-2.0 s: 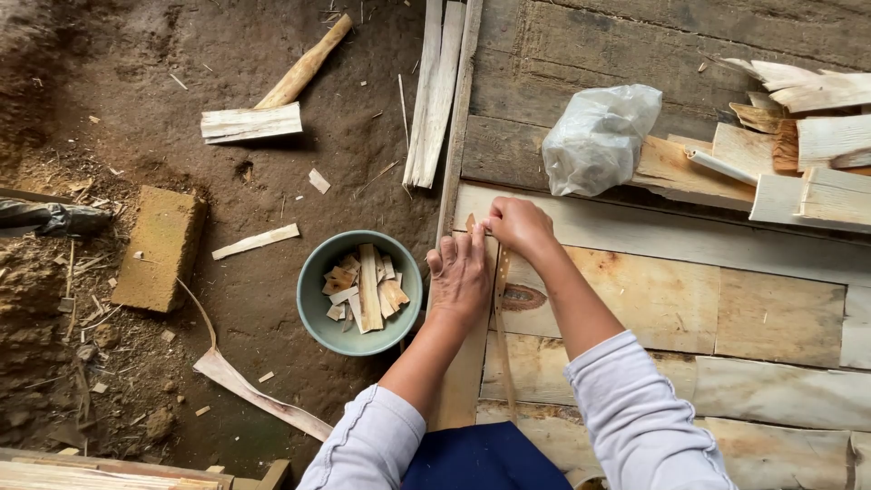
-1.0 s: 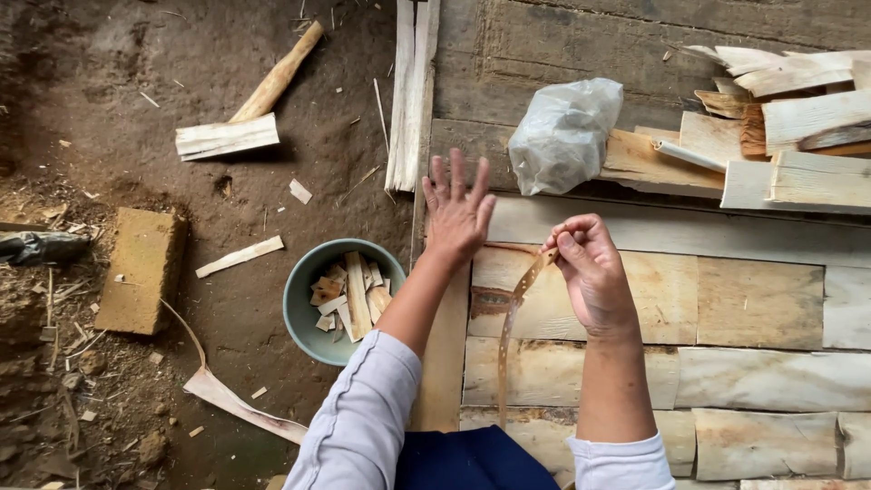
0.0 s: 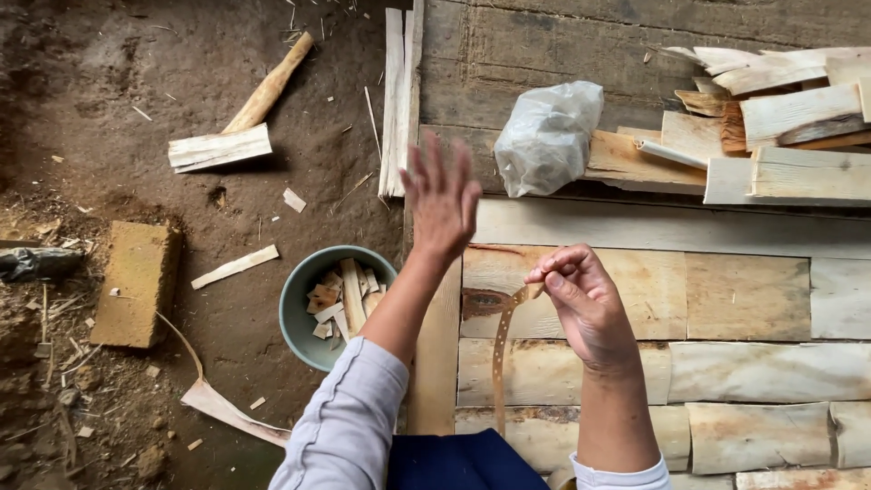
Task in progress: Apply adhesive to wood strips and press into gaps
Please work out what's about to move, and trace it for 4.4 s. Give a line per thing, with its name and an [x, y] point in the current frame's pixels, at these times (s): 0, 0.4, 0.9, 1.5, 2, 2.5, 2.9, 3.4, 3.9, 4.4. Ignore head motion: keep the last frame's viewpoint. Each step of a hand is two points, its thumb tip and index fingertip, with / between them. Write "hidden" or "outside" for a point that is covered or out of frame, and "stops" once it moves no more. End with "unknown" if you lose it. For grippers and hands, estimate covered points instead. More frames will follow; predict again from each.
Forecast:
perforated brown paper tape strip: [501, 340] [516, 385] outside outside outside outside outside outside outside outside
left hand: [478, 186]/[461, 136] [539, 309]/[548, 249] outside outside outside outside outside outside outside outside
right hand: [554, 275]/[558, 266] [539, 314]/[546, 308] outside outside outside outside outside outside outside outside

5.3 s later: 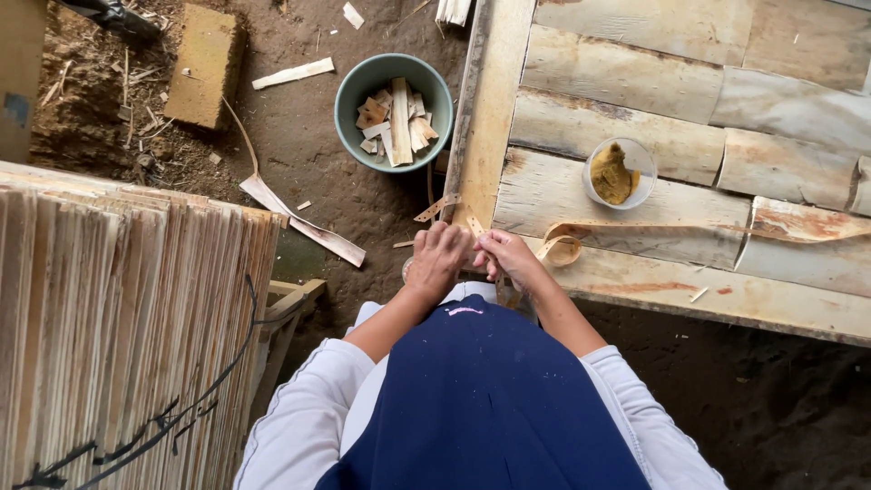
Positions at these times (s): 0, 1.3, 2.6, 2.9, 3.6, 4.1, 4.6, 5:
perforated brown paper tape strip: [542, 249] [525, 280] [540, 260] [539, 261] [547, 263] [544, 260] stops
left hand: [463, 261]/[466, 236] [466, 267]/[481, 237] [460, 248]/[444, 209] [462, 246]/[446, 207] [462, 247]/[445, 205] [459, 253]/[445, 207] [466, 265]/[469, 217] [469, 263]/[470, 235]
right hand: [479, 236]/[475, 245] [489, 231]/[491, 245] [479, 224]/[482, 214] [474, 225]/[483, 212] [483, 212]/[521, 182] [460, 235]/[497, 197] [464, 234]/[499, 195] [475, 225]/[506, 188]

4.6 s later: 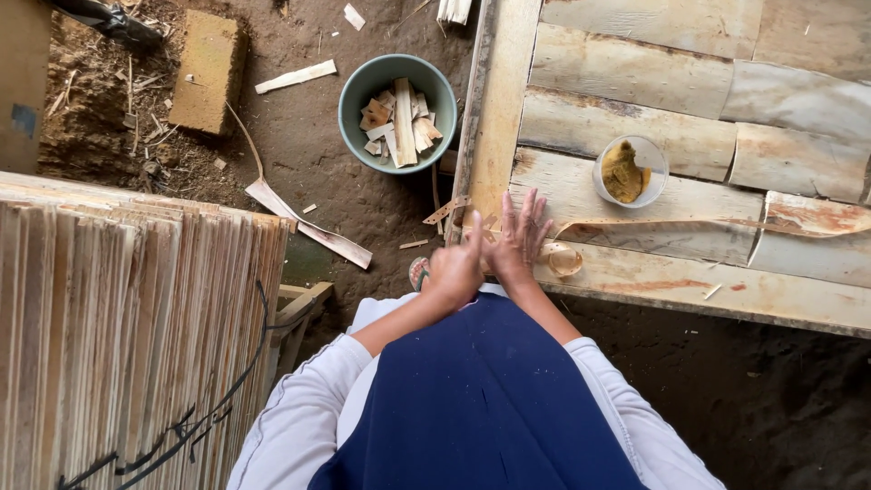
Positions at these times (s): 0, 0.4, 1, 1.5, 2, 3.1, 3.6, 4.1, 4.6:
perforated brown paper tape strip: [553, 255] [551, 253] [505, 274] [519, 225] [583, 235] [643, 177] [700, 141] [674, 151] [692, 147]
left hand: [475, 264]/[477, 215] [477, 262]/[477, 234] [465, 260]/[472, 234] [508, 220]/[513, 186] [552, 196]/[558, 156] [633, 115]/[639, 89] [602, 173]/[596, 187] [609, 169]/[600, 183] [596, 171]/[591, 183]
right hand: [471, 233]/[505, 192] [482, 224]/[513, 185] [471, 221]/[501, 167] [533, 205]/[515, 204] [593, 206]/[571, 212] [660, 145]/[663, 142] [791, 117]/[804, 113] [797, 175]/[859, 161] [584, 204]/[606, 155]

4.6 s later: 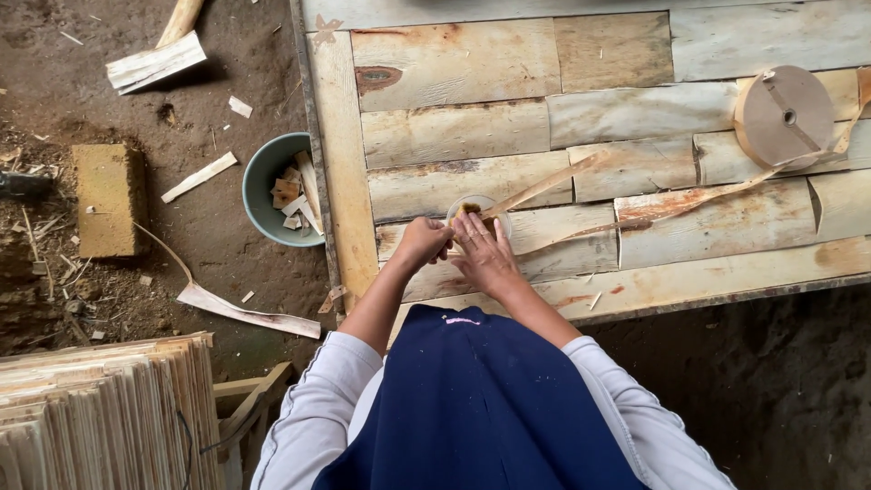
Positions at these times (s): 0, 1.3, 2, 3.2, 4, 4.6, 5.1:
perforated brown paper tape strip: [524, 195] [542, 213] [513, 192] [522, 222] [458, 268] [470, 316] [471, 329]
roll of brown paper tape: [785, 117] [785, 117] [785, 117] [785, 117] [785, 145] [773, 190] [772, 118]
small plastic cup with yellow sponge: [478, 223] [478, 223] [478, 223] [478, 223] [478, 223] [491, 233] [498, 218]
left hand: [451, 236]/[451, 246] [489, 238]/[492, 253] [488, 226]/[492, 240] [463, 228]/[460, 244] [436, 287]/[438, 302] [448, 355]/[449, 363] [457, 375]/[458, 379]
right hand: [453, 264]/[454, 219] [582, 167]/[565, 169] [515, 182]/[506, 184] [453, 262]/[460, 216] [486, 273]/[473, 221] [506, 262]/[495, 221] [476, 245]/[493, 221]

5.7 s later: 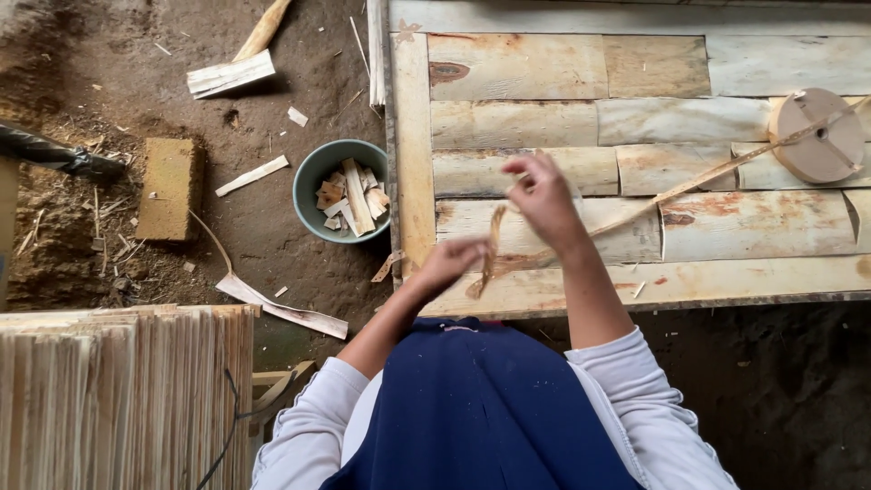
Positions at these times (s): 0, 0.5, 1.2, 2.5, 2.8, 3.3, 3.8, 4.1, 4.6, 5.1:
perforated brown paper tape strip: [491, 252] [448, 218] [460, 197] [406, 110] [404, 96] [416, 56] [427, 67] [432, 62] [436, 45] [433, 56]
left hand: [489, 252]/[493, 243] [426, 231]/[437, 235] [442, 181]/[459, 195] [366, 9]/[406, 3] [372, 11]/[411, 3] outside [429, 22]/[433, 28] [434, 24]/[428, 43] outside/[436, 12] [433, 4]/[432, 4]
right hand: [514, 197]/[499, 176] [432, 269]/[421, 264] [460, 232]/[445, 218] [452, 193]/[454, 181] [408, 169]/[418, 164] [425, 96]/[425, 104] [430, 87]/[430, 97] [434, 75]/[434, 84] [438, 62]/[437, 71] [436, 83]/[436, 93]

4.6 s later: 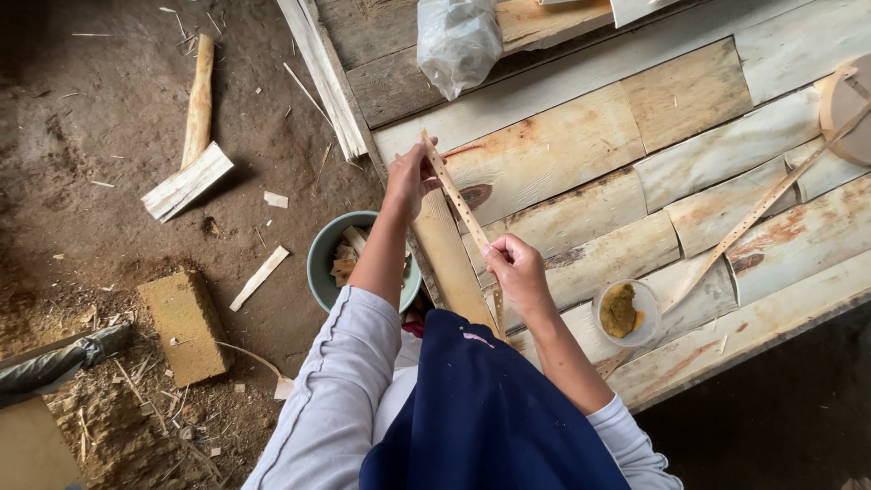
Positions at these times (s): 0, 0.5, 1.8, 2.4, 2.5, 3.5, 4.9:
perforated brown paper tape strip: [463, 208] [458, 212] [453, 210] [453, 210] [454, 212] [455, 227] [469, 252]
left hand: [423, 144]/[436, 144] [433, 144]/[430, 139] [428, 152]/[408, 130] [417, 141]/[420, 132] [432, 165]/[436, 147] [456, 199]/[437, 151] [463, 219]/[446, 176]
right hand: [482, 249]/[484, 257] [479, 253]/[481, 262] [471, 255]/[472, 261] [471, 254]/[472, 259] [470, 253]/[471, 259] [469, 257]/[468, 261] [478, 285]/[481, 285]

